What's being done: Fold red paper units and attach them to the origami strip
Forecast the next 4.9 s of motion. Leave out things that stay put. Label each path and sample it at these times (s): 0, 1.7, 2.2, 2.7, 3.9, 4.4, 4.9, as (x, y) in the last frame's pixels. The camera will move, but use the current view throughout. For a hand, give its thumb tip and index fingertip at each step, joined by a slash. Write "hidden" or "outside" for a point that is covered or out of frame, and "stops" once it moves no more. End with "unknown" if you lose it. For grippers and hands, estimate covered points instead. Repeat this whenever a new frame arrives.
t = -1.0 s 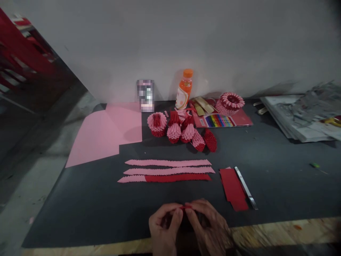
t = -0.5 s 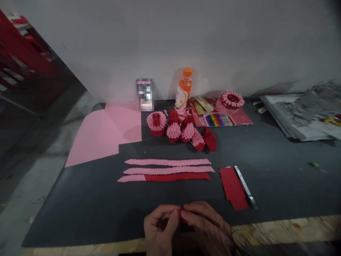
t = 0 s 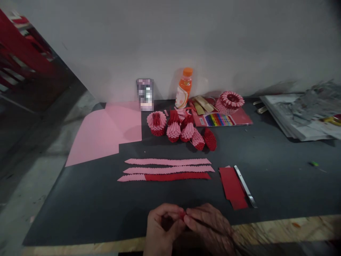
red and pink origami strip: (164, 177) (162, 178) (143, 197) (140, 201) (140, 197) (143, 202) (144, 198)
small folded red paper unit: (183, 215) hidden (205, 202) (198, 200) (190, 199) (194, 204) hidden
left hand: (185, 219)/(180, 213) (196, 208)/(194, 185) (180, 197)/(187, 188) (182, 195)/(189, 197) (181, 197)/(190, 197) (183, 204)/(193, 200) (185, 203)/(194, 199)

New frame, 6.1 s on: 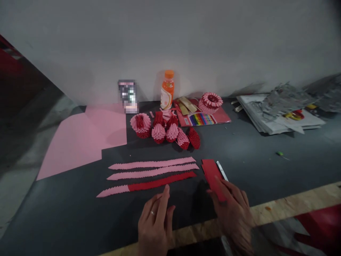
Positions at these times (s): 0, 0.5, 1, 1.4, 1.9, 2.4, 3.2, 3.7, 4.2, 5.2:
red paper piece: (214, 178) (198, 191) (176, 213) (176, 209) (177, 209) (177, 209) (178, 207) (178, 204) (176, 210) (171, 210)
left hand: (168, 204)/(168, 189) (170, 208)/(167, 188) (168, 223)/(175, 216) (171, 220)/(171, 220) (168, 208)/(168, 207) (168, 205)/(170, 211) (171, 206)/(173, 209) (167, 207)/(169, 217) (165, 212)/(165, 224) (165, 210)/(166, 215)
right hand: (213, 189)/(214, 179) (209, 200)/(202, 191) (191, 218)/(186, 216) (186, 212)/(185, 214) (181, 205)/(187, 191) (183, 203)/(187, 191) (186, 199)/(192, 185) (170, 210)/(181, 183) unknown

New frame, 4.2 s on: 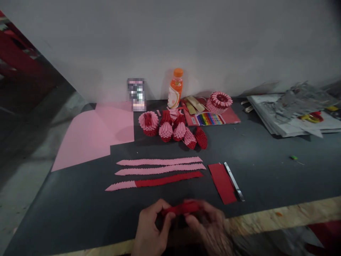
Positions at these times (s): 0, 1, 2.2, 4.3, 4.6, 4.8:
red paper piece: (182, 208) (177, 208) (173, 211) (173, 217) (174, 218) (175, 219)
left hand: (172, 210)/(171, 222) (172, 208)/(172, 213) (168, 205)/(169, 216) unknown

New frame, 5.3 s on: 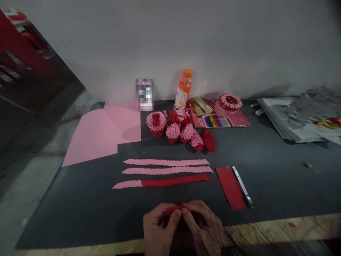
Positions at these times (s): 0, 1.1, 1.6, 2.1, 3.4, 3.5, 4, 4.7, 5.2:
right hand: (182, 207)/(182, 209) (193, 227)/(182, 212) (185, 209)/(184, 215) (186, 209)/(184, 214) (183, 214)/(182, 207) (184, 214)/(181, 214) (192, 220)/(179, 218) (186, 210)/(182, 210) (189, 215)/(181, 215)

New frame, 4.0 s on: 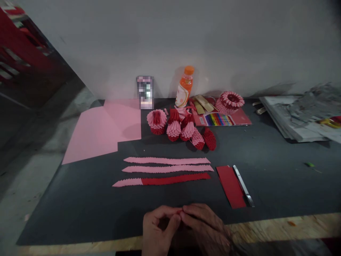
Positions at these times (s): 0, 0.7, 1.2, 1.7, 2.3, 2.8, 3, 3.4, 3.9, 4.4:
red and pink origami strip: (161, 181) (161, 181) (161, 181) (161, 181) (161, 181) (161, 181) (162, 181) (140, 193) stops
red paper piece: (180, 213) (183, 209) (180, 210) (180, 212) (184, 215) (195, 211) (201, 209) (210, 206) (196, 205) (191, 202)
left hand: (179, 212)/(181, 216) (181, 209)/(182, 210) (177, 208)/(180, 211) (183, 220)/(179, 212) (186, 221)/(185, 215) (191, 209)/(192, 208) (189, 201)/(194, 181) (174, 196)/(179, 186) (180, 198)/(187, 201) (181, 199)/(187, 202)
right hand: (192, 218)/(179, 217) (186, 208)/(182, 208) (189, 213)/(181, 213) (190, 230)/(189, 233) (189, 215)/(187, 218) (203, 212)/(201, 219) (230, 202)/(224, 204) (214, 204)/(207, 207) (201, 204)/(193, 205) (202, 203)/(192, 203)

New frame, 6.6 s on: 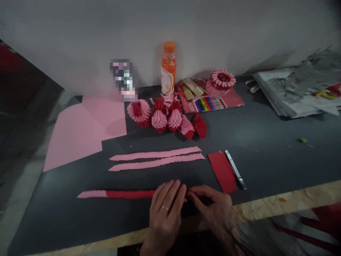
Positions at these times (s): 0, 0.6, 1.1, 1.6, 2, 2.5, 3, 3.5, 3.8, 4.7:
red and pink origami strip: (133, 194) (148, 176) stops
red paper piece: (222, 172) (220, 167) (183, 213) (178, 212) (177, 205) (178, 202) (178, 202) (181, 203) (176, 206) (169, 209)
left hand: (177, 197)/(183, 187) (172, 191)/(175, 175) (172, 217)/(181, 205) (173, 215)/(179, 216) (172, 203)/(168, 193) (174, 203)/(175, 198) (170, 201)/(175, 200) (165, 200)/(170, 208) (158, 204)/(163, 214) (163, 215)/(169, 216)
right hand: (189, 189)/(187, 190) (225, 175)/(223, 170) unknown

